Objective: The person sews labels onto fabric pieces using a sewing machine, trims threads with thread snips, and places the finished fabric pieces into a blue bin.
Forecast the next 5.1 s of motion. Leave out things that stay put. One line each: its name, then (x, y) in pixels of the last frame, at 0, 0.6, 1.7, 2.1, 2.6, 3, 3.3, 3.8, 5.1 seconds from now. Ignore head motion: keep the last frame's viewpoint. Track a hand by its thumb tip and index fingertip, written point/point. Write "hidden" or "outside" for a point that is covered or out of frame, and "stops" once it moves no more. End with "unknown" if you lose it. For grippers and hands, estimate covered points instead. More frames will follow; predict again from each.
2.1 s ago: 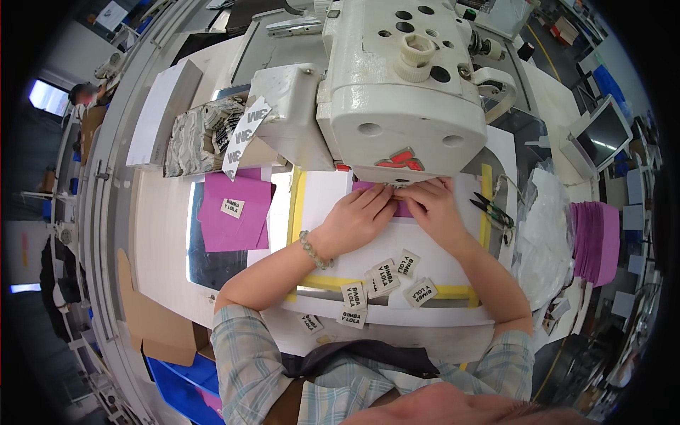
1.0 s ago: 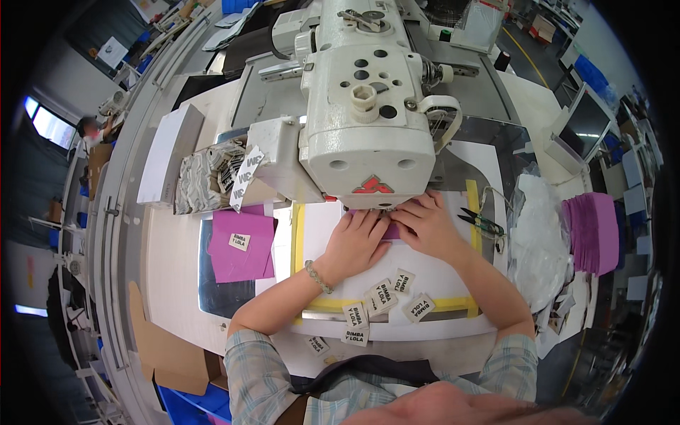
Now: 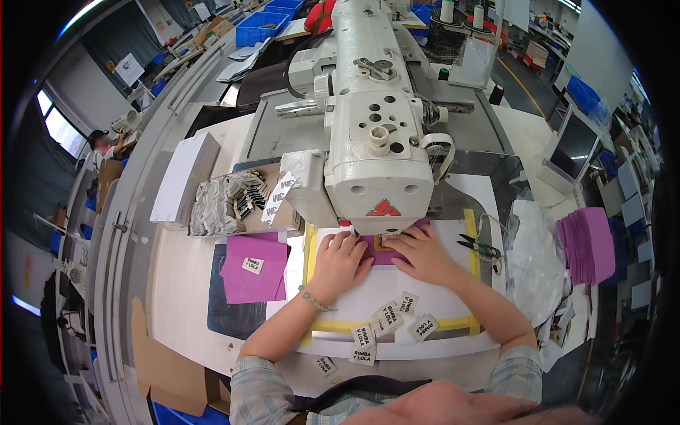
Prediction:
purple fabric piece with label: (382, 250) (387, 246) (390, 244) (393, 242) (389, 248) (394, 246) (390, 248) (390, 249) (394, 241)
left hand: (369, 260)/(364, 246) (368, 258)/(365, 241) (368, 256)/(364, 239) (367, 255)/(364, 236) (375, 264)/(372, 234) (380, 256)/(371, 227) (379, 258)/(370, 229) (377, 258)/(369, 229) (376, 243)/(370, 224)
right hand: (395, 262)/(388, 245) (397, 262)/(393, 243) (401, 275)/(395, 243) (404, 258)/(403, 247) (404, 260)/(402, 250) (405, 256)/(399, 240) (404, 257)/(398, 243) (402, 256)/(397, 243) (413, 229)/(414, 227)

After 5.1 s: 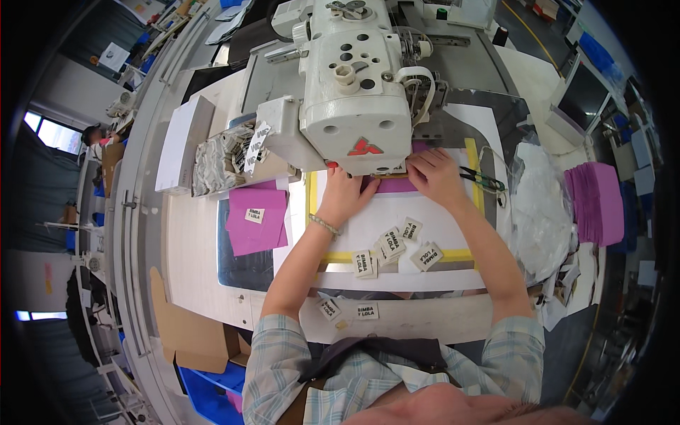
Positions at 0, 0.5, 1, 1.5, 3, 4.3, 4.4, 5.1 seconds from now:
purple fabric piece with label: (394, 178) (384, 190) (390, 191) (388, 192) (386, 181) (393, 182) stops
left hand: (377, 181)/(369, 162) (355, 196)/(354, 181) (367, 197)/(377, 186) (369, 197)/(382, 185) (370, 185)/(365, 171) (362, 240)/(360, 206) stops
right hand: (413, 167)/(414, 164) (452, 169)/(457, 191) (443, 172)/(452, 192) (398, 209)/(394, 194) (398, 202)/(407, 204) (419, 204)/(419, 200) (424, 199)/(423, 192) (433, 196)/(429, 191)

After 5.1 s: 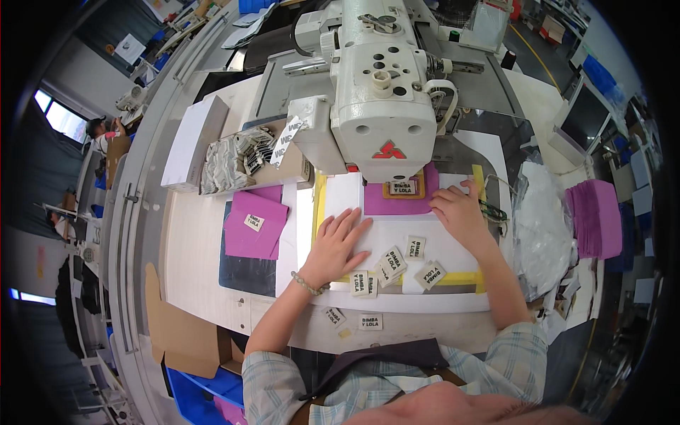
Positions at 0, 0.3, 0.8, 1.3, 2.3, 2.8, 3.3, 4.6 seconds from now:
purple fabric piece with label: (399, 194) (400, 194) (404, 238) (405, 241) (380, 250) (384, 279) (387, 278) (390, 271)
black and green thread snips: (491, 211) (491, 211) (491, 211) (491, 211) (481, 216) (467, 232) (575, 279) (420, 215)
left hand: (367, 253)/(368, 219) (366, 251)/(365, 217) (366, 251)/(363, 211) (353, 249)/(373, 233) (360, 286)/(372, 275) (390, 321)/(407, 308) (394, 316)/(407, 307) (371, 301)/(383, 292)
right hand: (438, 211)/(435, 207) (437, 213)/(433, 211) (411, 290)/(404, 283) (449, 243)/(450, 229) (490, 221)/(490, 199) (462, 236)/(467, 221) (571, 277)/(579, 265) (425, 222)/(418, 210)

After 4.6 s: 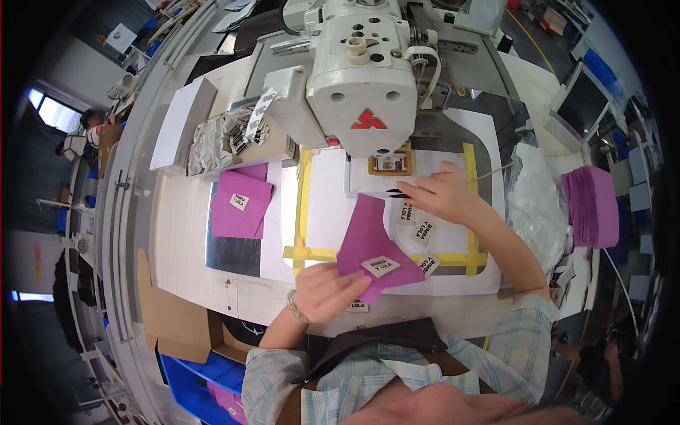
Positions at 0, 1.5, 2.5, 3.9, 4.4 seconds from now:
purple fabric piece with label: (375, 250) (411, 264) (391, 250) (396, 248) (239, 236)
black and green thread snips: (409, 194) (485, 210) stops
left hand: (356, 281)/(367, 272) (378, 271)/(367, 248) (381, 267)/(375, 238) (381, 266)/(368, 227) (263, 215)/(242, 184)
right hand: (414, 202)/(407, 190) (421, 261)/(419, 236) (414, 257)/(410, 235) (418, 263)/(419, 231) (405, 280)/(401, 231)

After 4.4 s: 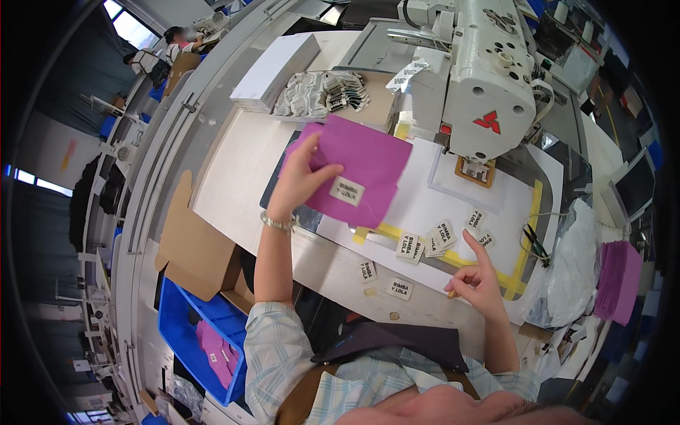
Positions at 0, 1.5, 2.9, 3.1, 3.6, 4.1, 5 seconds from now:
purple fabric piece with label: (352, 170) (172, 341) (213, 355) stops
small pile of labelled purple fabric: (301, 146) (167, 337) (210, 351) stops
left hand: (343, 174)/(328, 138) (178, 345)/(175, 349) (265, 256)/(269, 250) (289, 252)/(294, 245) (401, 260)/(410, 253) (421, 270)/(433, 265) (452, 246)/(465, 243)
right hand: (452, 282)/(463, 235) (474, 248)/(467, 237) (478, 265)/(470, 256) (464, 270)/(458, 262) (469, 256)/(468, 245) (479, 245)/(480, 240) (472, 247)/(476, 240)

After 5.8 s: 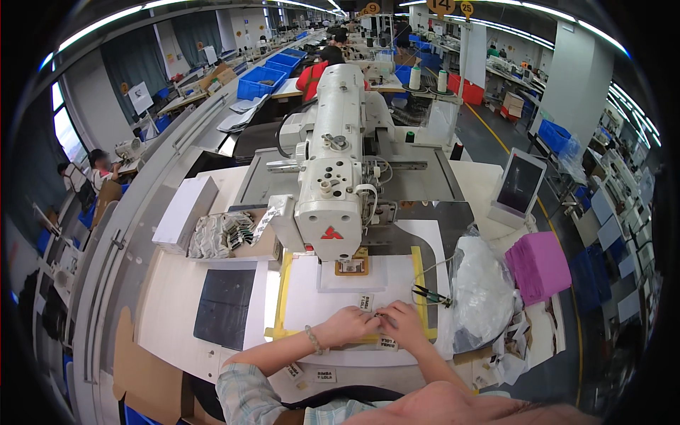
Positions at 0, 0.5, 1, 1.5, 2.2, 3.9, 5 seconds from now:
small white backing square: (378, 317) (371, 323) (370, 324) (362, 324) (367, 324) (356, 286) (357, 272)
left hand: (363, 331)/(369, 324) (360, 327)/(354, 320) (360, 325)/(362, 312) (359, 328)/(362, 313) (356, 327)/(357, 312) (350, 312)/(359, 294) unknown
right hand: (380, 322)/(379, 314) (368, 340)/(367, 325) (373, 336)/(377, 333) (364, 337)/(369, 332) (370, 337)/(376, 333) (366, 304)/(365, 286) (368, 298)/(366, 280)

